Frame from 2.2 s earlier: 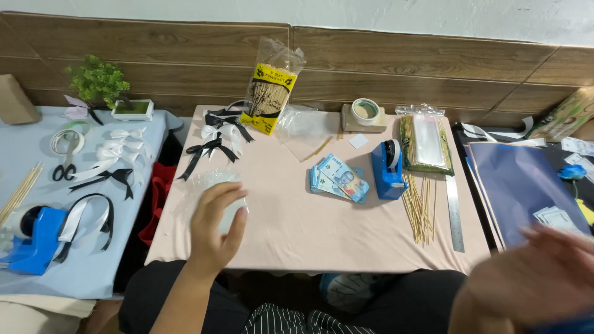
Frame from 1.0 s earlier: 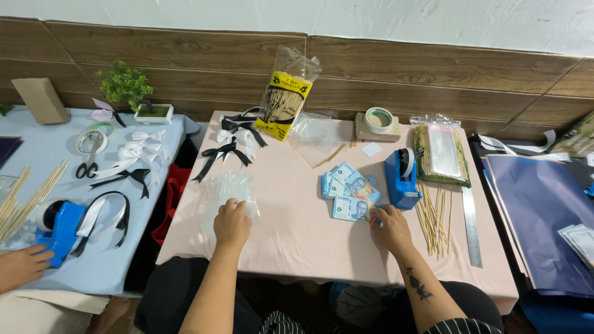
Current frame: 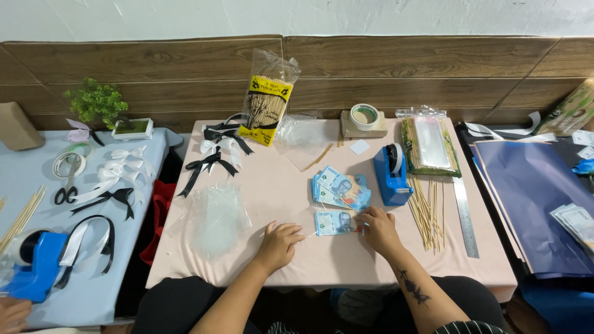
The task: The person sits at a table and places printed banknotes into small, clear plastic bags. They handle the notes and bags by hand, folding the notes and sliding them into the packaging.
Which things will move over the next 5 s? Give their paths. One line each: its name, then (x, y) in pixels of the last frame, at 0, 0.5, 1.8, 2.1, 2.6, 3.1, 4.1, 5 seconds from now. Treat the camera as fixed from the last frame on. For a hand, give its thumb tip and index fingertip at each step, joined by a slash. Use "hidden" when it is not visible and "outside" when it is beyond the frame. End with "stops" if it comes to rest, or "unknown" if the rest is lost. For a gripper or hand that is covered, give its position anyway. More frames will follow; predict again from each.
small clear plastic bag: (299, 232) (316, 239) (320, 233) (320, 232) (318, 248) (314, 243) (299, 237) (291, 238)
left hand: (291, 246)/(303, 240) (301, 256)/(316, 250) (299, 250)/(312, 246) (310, 249)/(309, 234) (331, 259)/(324, 237) (317, 245)/(322, 235) (309, 231)/(306, 229) (305, 232)/(305, 228)
right hand: (364, 228)/(358, 221) (338, 232)/(347, 221) (355, 225)/(355, 228) (353, 220)/(354, 224) (326, 239)/(325, 240) (330, 235)/(329, 221) (330, 230)/(330, 225) (358, 231)/(374, 226)

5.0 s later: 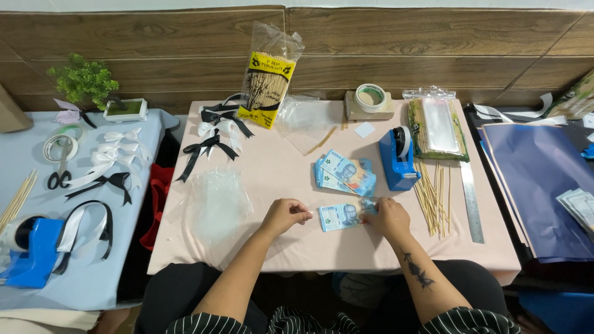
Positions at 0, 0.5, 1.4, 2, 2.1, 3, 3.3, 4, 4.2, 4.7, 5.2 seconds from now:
blue banknote: (346, 215) (357, 217) (346, 210) (344, 217) (344, 217) (341, 217) (337, 218) (342, 195) (338, 200) (336, 202) (328, 200)
small clear plastic bag: (295, 225) (297, 225) (288, 222) (288, 227) (288, 227) (291, 227) (294, 228) (318, 192) (313, 196) (310, 197) (300, 195)
left hand: (309, 219)/(309, 215) (309, 216)/(308, 214) (309, 214)/(307, 214) (308, 222)/(307, 221) (309, 222)/(310, 218) (313, 217)/(312, 214) (316, 216)/(315, 213) (319, 204)/(313, 193) (317, 204)/(307, 189) (319, 208)/(307, 196) (318, 206)/(306, 197)
right hand: (363, 217)/(379, 212) (374, 214)/(373, 207) (360, 212)/(360, 204) (359, 217)/(358, 210) (360, 218)/(358, 210) (356, 216)/(355, 211) (352, 217)/(351, 212) (356, 203)/(359, 198) (352, 206)/(354, 200) (349, 209)/(351, 202) (351, 209)/(352, 205)

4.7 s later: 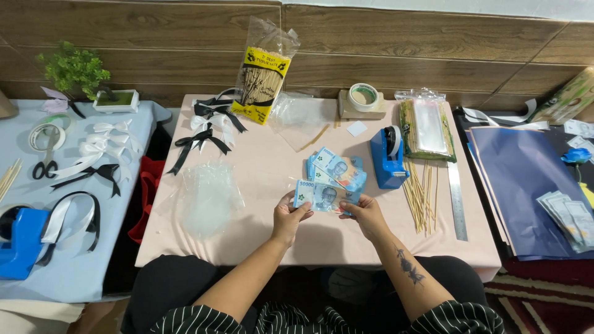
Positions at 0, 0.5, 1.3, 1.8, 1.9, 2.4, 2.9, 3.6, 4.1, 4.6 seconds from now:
blue banknote: (327, 198) (319, 196) (310, 198) (304, 200) (304, 200) (303, 193) (304, 195) (309, 198) (324, 195) (324, 198)
small clear plastic bag: (302, 192) (291, 190) (296, 196) (300, 199) (302, 200) (305, 193) (306, 195) (310, 198) (326, 195) (326, 198)
left hand: (310, 203)/(299, 191) (309, 201)/(297, 192) (320, 206)/(313, 204) (326, 210)/(322, 209) (328, 212)/(323, 209) (320, 202)/(317, 201) (320, 204)/(317, 204) (325, 208)/(322, 205) (309, 200)/(303, 195) (309, 201)/(303, 200)

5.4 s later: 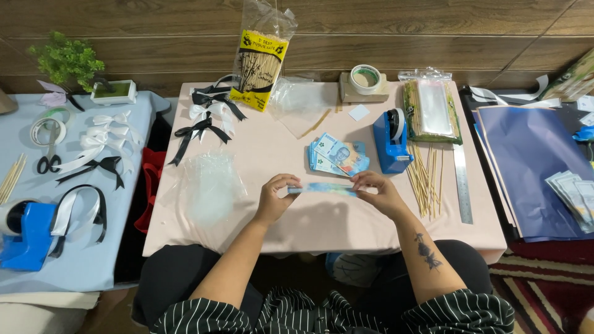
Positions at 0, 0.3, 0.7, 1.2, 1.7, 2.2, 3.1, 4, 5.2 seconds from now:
blue banknote: (322, 188) (318, 202) (315, 201) (309, 198) (308, 198) (308, 198) (306, 199) (313, 201) (330, 200)
small clear plastic bag: (324, 188) (320, 202) (317, 201) (312, 198) (311, 198) (309, 198) (306, 199) (313, 201) (330, 200)
left hand: (298, 193)/(300, 189) (285, 203)/(297, 205) (317, 213)/(323, 205) (309, 209)/(320, 197) (309, 210)/(322, 196) (308, 211)/(322, 194) (309, 212)/(322, 195) (318, 215)/(327, 190) (295, 192)/(292, 186)
right hand: (353, 195)/(352, 189) (352, 203)/(346, 203) (344, 206)/(341, 206) (334, 205)/(349, 181) (322, 212)/(335, 186) (320, 219)/(330, 189) (317, 226)/(325, 195) (338, 212)/(329, 200) (355, 202)/(358, 189)

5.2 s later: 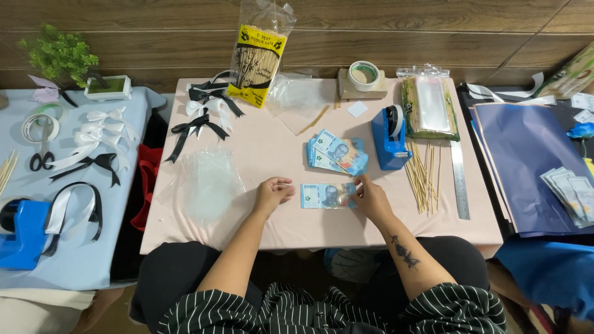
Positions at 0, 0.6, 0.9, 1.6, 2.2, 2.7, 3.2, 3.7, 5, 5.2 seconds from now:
stack of blue banknotes: (337, 153) (337, 153) (337, 153) (340, 155) (302, 153) (294, 153) stops
blue banknote: hidden hidden hidden hidden (339, 149) (339, 149) (339, 150) (339, 152) (308, 150) (306, 150)
left hand: (294, 188)/(290, 182) (302, 187)/(302, 167) (328, 171)/(341, 132) (324, 166)/(327, 143) (285, 166)/(288, 145) (326, 169)/(336, 144) (335, 148)/(338, 135) (332, 148)/(337, 144) (320, 170)/(326, 144) (318, 167)/(324, 151)
right hand: (353, 197)/(356, 185) (346, 189)/(358, 190) stops

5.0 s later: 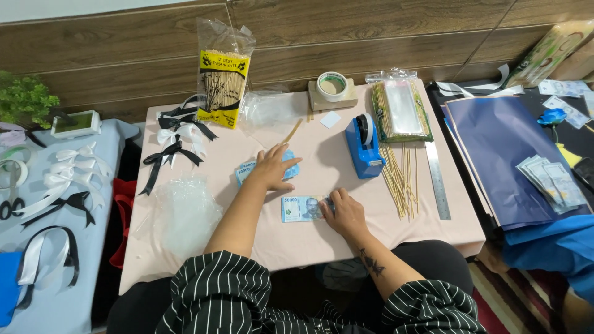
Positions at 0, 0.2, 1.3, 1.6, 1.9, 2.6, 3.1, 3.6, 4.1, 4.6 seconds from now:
blue banknote: (309, 209) (309, 209) (318, 206) (328, 181) (331, 175) (333, 160) stops
small clear plastic bag: (309, 209) (309, 209) (318, 206) (328, 181) (331, 175) (333, 160) stops
blue banknote: (281, 167) (280, 167) (256, 173) stops
small clear plastic bag: hidden hidden (189, 206) (189, 207) (190, 204) (187, 203) (224, 228) (264, 229) (285, 227) (289, 225)
left hand: (294, 187)/(298, 160) (293, 184)/(297, 166) (201, 236)/(198, 218) (202, 236)/(196, 218) (197, 232)/(195, 219) (190, 230)/(194, 227) (232, 218)/(232, 214) (260, 229)/(263, 217) (281, 244)/(284, 236) (281, 243)/(285, 237)
right hand: (321, 204)/(332, 202) (321, 204)/(333, 201) (338, 210)/(337, 200) (341, 188)/(352, 175) (342, 198)/(333, 192) (330, 195)/(333, 178) (328, 198)/(328, 177) (293, 232)/(282, 223) (300, 227)/(304, 212) (301, 225)/(306, 221)

